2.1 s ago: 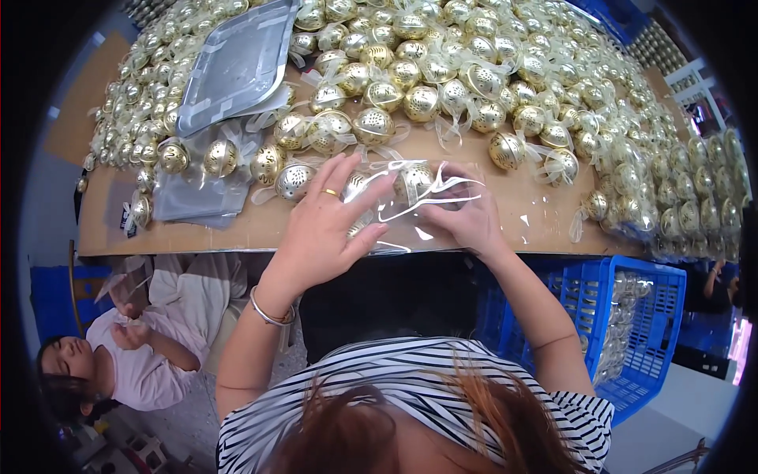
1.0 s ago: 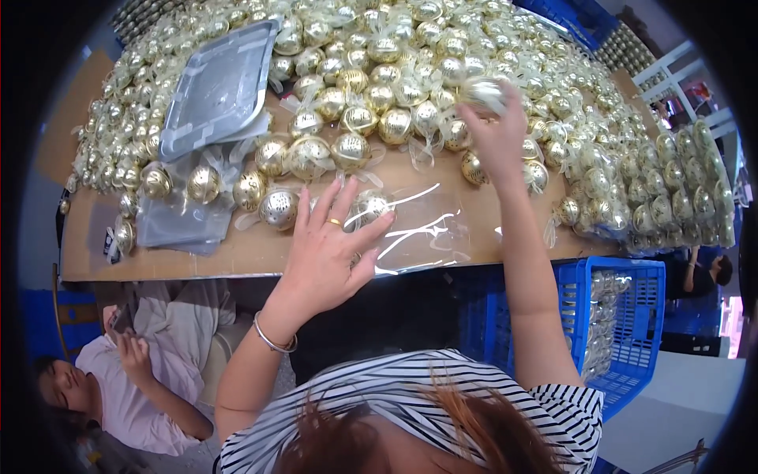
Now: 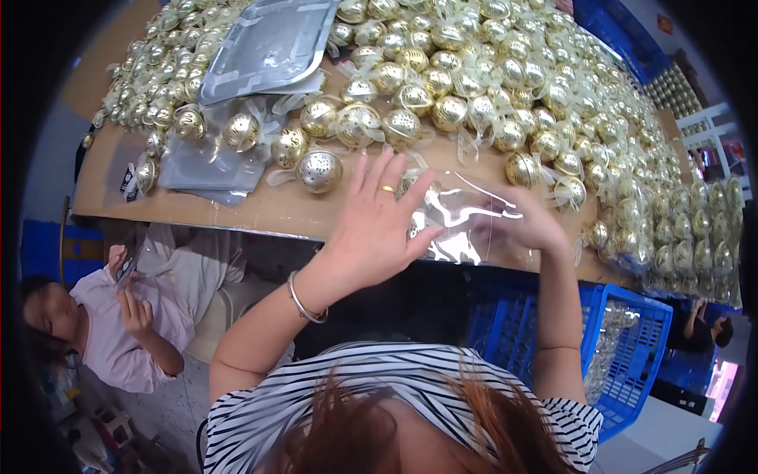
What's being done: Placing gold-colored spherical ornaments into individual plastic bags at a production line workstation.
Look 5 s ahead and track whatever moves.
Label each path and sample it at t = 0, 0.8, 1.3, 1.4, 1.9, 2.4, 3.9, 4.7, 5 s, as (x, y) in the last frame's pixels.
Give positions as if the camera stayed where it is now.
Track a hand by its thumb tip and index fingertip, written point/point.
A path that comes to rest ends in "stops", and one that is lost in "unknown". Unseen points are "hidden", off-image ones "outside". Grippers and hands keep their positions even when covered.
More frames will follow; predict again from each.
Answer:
gold spherical ornament: hidden (377, 34) (360, 18) (368, 18) (467, 58) (533, 229) (459, 197) stops
gold spherical ornament: hidden hidden hidden hidden hidden hidden (514, 72) (503, 231) (470, 241)
left hand: (437, 229)/(430, 172) (446, 235)/(439, 180) (448, 239)/(445, 182) (448, 241)/(444, 185) (440, 229)/(435, 173) (435, 227)/(432, 171) (439, 235)/(473, 210) (437, 228)/(464, 190) (438, 232)/(464, 195)
right hand: (475, 213)/(476, 207) (398, 55)/(386, 44) (352, 27)/(366, 3) (356, 27)/(379, 9) (465, 82)/(468, 45) (520, 241)/(542, 202) (506, 96)/(509, 55) (499, 250)/(513, 209) (470, 259)/(474, 217)

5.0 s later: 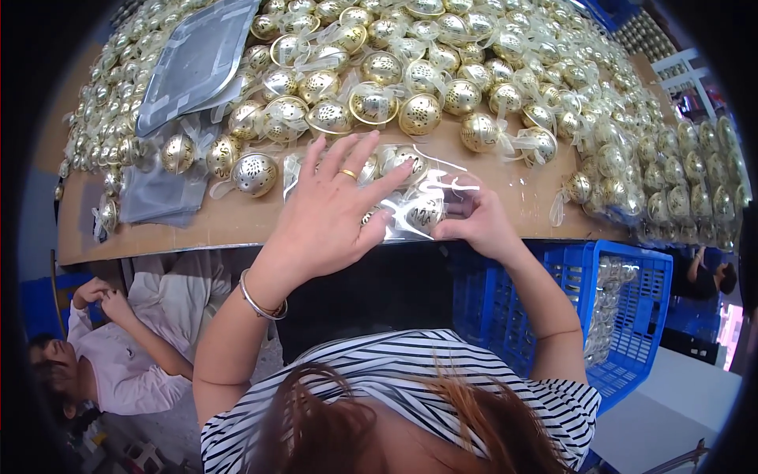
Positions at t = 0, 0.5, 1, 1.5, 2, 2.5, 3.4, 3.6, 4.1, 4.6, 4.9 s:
clear plastic bag of ornaments: (381, 193) (369, 185) (361, 177) (368, 174) (339, 174) (342, 171) (334, 191) (338, 194) (354, 181) (350, 179) (345, 182)
left hand: (383, 209)/(405, 163) (426, 237)/(421, 172) (414, 220)/(429, 172) (374, 188)/(330, 92) (337, 190)/(301, 97) (299, 189)/(260, 125) (321, 195)/(305, 161) (324, 191)/(310, 161) (328, 174)/(327, 140) (335, 162)/(331, 131) (328, 165)/(326, 136)
right hand: (429, 231)/(428, 185) (453, 221)/(448, 207) (431, 224)/(431, 208) (420, 169)/(427, 134) (399, 153)/(370, 132) (417, 196)/(431, 132) (355, 175)/(363, 159) (367, 169)/(368, 166) (378, 183)/(357, 143) (377, 174)/(370, 143) (383, 181)/(372, 158)

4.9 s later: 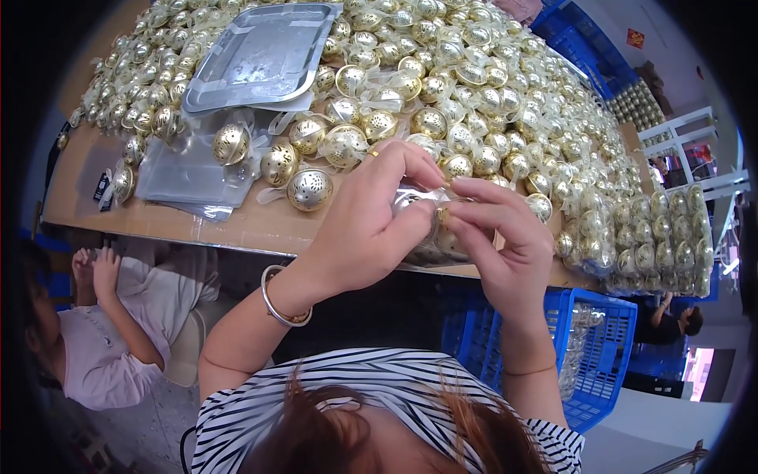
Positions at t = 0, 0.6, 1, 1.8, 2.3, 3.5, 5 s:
clear plastic bag of ornaments: (431, 223) (434, 231) (451, 226) (591, 243) hidden hidden hidden
clear plastic bag with black label: hidden hidden hidden hidden (213, 174) (194, 176) (442, 194)
left hand: (425, 207)/(428, 185) (421, 203)/(423, 175) (416, 179)/(416, 145) (337, 187)/(345, 174) (195, 196)/(186, 160) (163, 210)/(154, 185) (423, 226)/(408, 202)
right hand: (455, 228)/(453, 210) (482, 192)/(453, 185) (499, 208)/(450, 180) (598, 218)/(620, 220) (487, 180)/(499, 163) (211, 165)/(227, 167) (489, 245)/(489, 237)

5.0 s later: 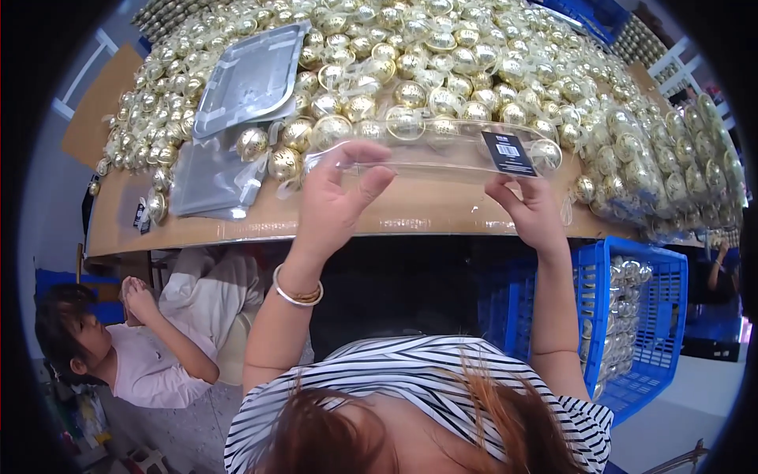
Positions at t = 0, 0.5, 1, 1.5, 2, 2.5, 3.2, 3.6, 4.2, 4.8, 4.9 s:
clear plastic bag with black label: (426, 152) (422, 185) (418, 190) (417, 203) (434, 206) (417, 161) (428, 167) (438, 156) (466, 156) (435, 172) (439, 168)
left hand: (389, 174)/(381, 160) (404, 217)/(365, 197) (414, 237)/(414, 192) (437, 185)/(416, 144) (447, 186)/(423, 171) (389, 109)/(382, 56) (381, 103)/(415, 130) (402, 116)/(436, 130) (438, 143)/(417, 119) (411, 143)/(411, 125) (411, 142)/(411, 122)
right hand: (490, 194)/(488, 186) (442, 206)/(470, 166) (422, 208)/(418, 172) (436, 188)/(437, 157) (506, 161)/(508, 152) (521, 165)/(536, 138) (482, 124)/(461, 123) (485, 119)/(470, 108) (479, 140)/(484, 113) (449, 137)/(449, 139) (453, 146)/(446, 136)

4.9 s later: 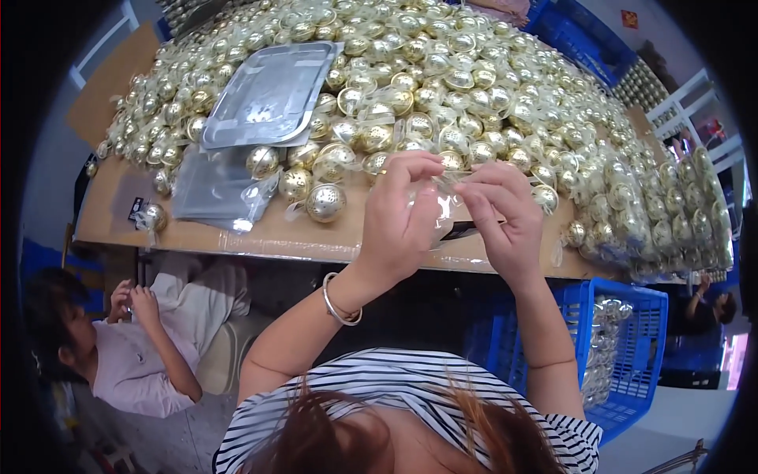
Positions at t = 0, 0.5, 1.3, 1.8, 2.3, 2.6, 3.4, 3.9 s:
clear plastic bag with black label: (450, 213) (462, 212) (458, 208) (456, 207) (482, 202) (458, 230) (414, 205) (412, 202)
metal tray: (270, 94) (270, 94) (270, 94) (270, 94) (270, 94) (275, 98) (107, 158) (109, 220)
left hand: (432, 189)/(434, 169) (448, 197)/(456, 169) (449, 191)/(456, 170) (452, 190)/(448, 170) (295, 96)/(278, 93) (225, 130)/(217, 146) (74, 225)/(79, 221) (92, 264)/(93, 273)
right hand: (469, 196)/(463, 185) (474, 207)/(474, 173) (478, 205)/(478, 189) (484, 187)/(475, 184) (470, 237)/(488, 197) (497, 224)/(484, 198) (418, 245)/(393, 187) (399, 221)/(365, 192)

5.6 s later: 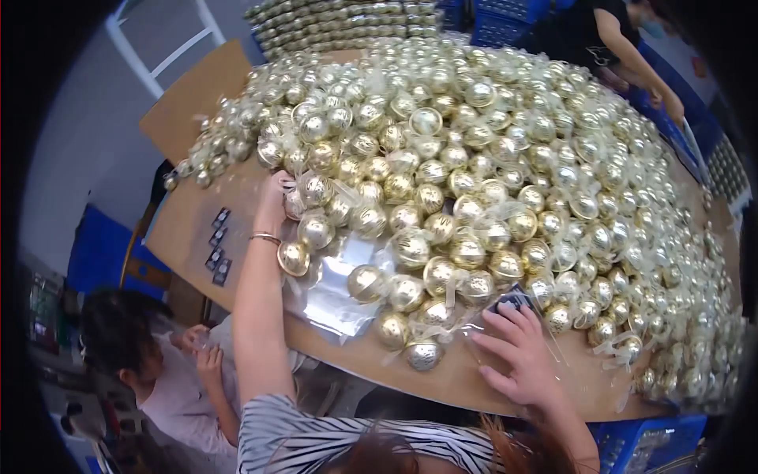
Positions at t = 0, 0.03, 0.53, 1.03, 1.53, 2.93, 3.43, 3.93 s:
metal tray: (338, 184) (345, 182) (375, 96) (351, 27) (350, 97) (306, 123) (346, 101) (328, 176)
left hand: (291, 173)/(294, 174) (296, 170)/(299, 170) (363, 110)/(355, 96) (356, 54)/(315, 25) (284, 97)/(275, 62) (313, 153)/(295, 124) (328, 143)/(310, 115) (355, 229)/(342, 223)
right hand: (485, 373)/(477, 339) (486, 372)/(478, 337) (484, 364)/(476, 330) (467, 365)/(449, 333) (388, 315)/(381, 298) (396, 277)/(389, 255) (395, 278)/(386, 254) (398, 289)/(388, 260)

